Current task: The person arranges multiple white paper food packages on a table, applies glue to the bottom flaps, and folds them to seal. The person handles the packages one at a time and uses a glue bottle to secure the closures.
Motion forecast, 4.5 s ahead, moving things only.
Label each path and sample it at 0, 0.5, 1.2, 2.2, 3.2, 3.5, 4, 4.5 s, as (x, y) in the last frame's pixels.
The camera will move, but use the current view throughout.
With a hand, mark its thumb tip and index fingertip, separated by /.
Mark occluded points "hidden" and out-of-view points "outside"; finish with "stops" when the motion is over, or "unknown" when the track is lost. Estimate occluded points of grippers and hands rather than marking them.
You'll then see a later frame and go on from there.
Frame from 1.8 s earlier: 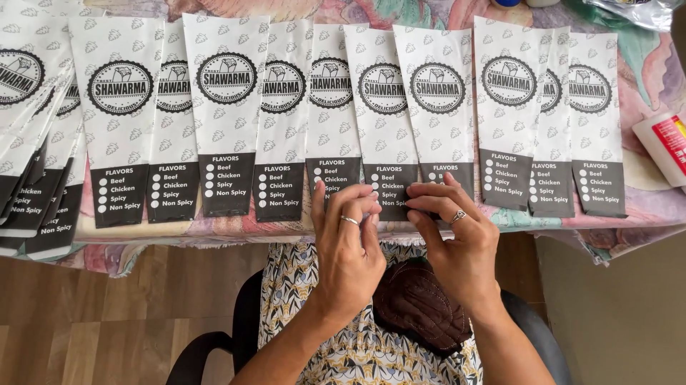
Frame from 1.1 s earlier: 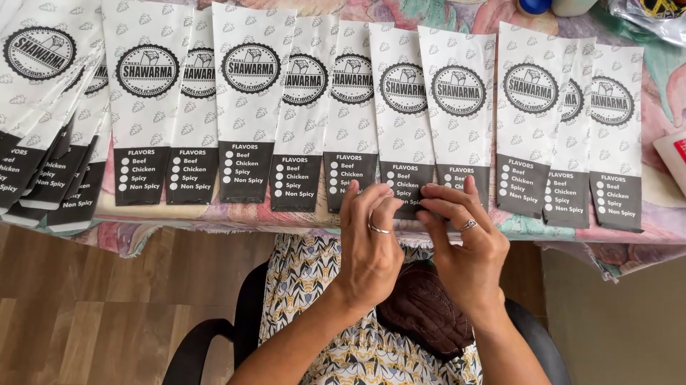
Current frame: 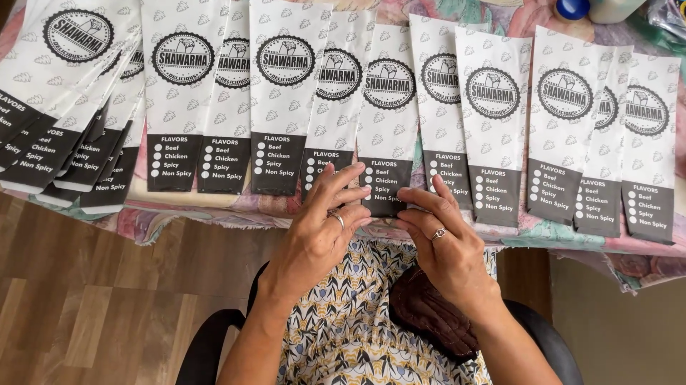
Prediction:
white shawarma paper package: (333, 107) (333, 107) (333, 107) (333, 107) (347, 117) stops
left hand: (371, 221)/(369, 209) (369, 202)/(361, 203) (360, 207)/(365, 200) (352, 211)/(368, 201) (322, 225)/(322, 216) (323, 210)/(319, 213) (323, 198)/(317, 194) (322, 193)/(313, 185)
right hand: (402, 221)/(403, 214) (399, 203)/(407, 209) (398, 201)/(397, 201) (406, 199)/(395, 195) (348, 219)/(348, 216) (346, 209)/(349, 212) (345, 202)/(349, 196) (344, 201)/(346, 189)

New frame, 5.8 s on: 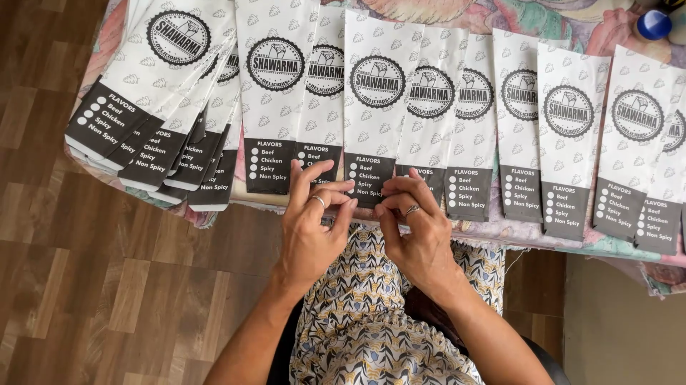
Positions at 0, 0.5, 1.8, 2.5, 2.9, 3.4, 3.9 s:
dark brown cloth: (431, 313) (431, 313) (450, 312) (413, 313) stops
left hand: (356, 200)/(350, 209) (350, 195)/(342, 192) (439, 315)/(438, 302) (296, 215)/(294, 196) (301, 206)/(298, 196) (294, 199)/(292, 201) (298, 191)/(284, 186)
right hand: (380, 205)/(381, 209) (384, 201)/(382, 195) (461, 322)/(461, 312) (324, 220)/(317, 199) (318, 210)/(319, 198) (322, 204)/(323, 202) (323, 199)/(325, 197)

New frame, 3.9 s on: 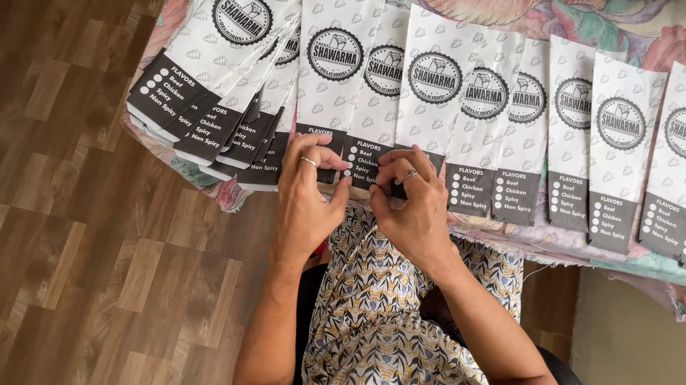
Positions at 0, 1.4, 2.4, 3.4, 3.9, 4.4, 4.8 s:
white shawarma paper package: (332, 81) (348, 88) (347, 90) (347, 84) stops
dark brown cloth: (437, 311) (437, 311) (437, 311) (437, 311) (437, 311) (491, 324) (490, 332)
left hand: (348, 177)/(338, 170) (314, 189)/(314, 164) (316, 169)/(302, 176) (307, 160)/(289, 147) (342, 201)/(352, 194) (469, 332)/(465, 333) (466, 325)/(468, 328)
right hand: (374, 187)/(378, 184) (351, 194)/(342, 182) (346, 178)/(351, 185) (333, 176)/(342, 167) (381, 231)/(371, 214) (485, 351)/(484, 331) (510, 347)/(508, 346)

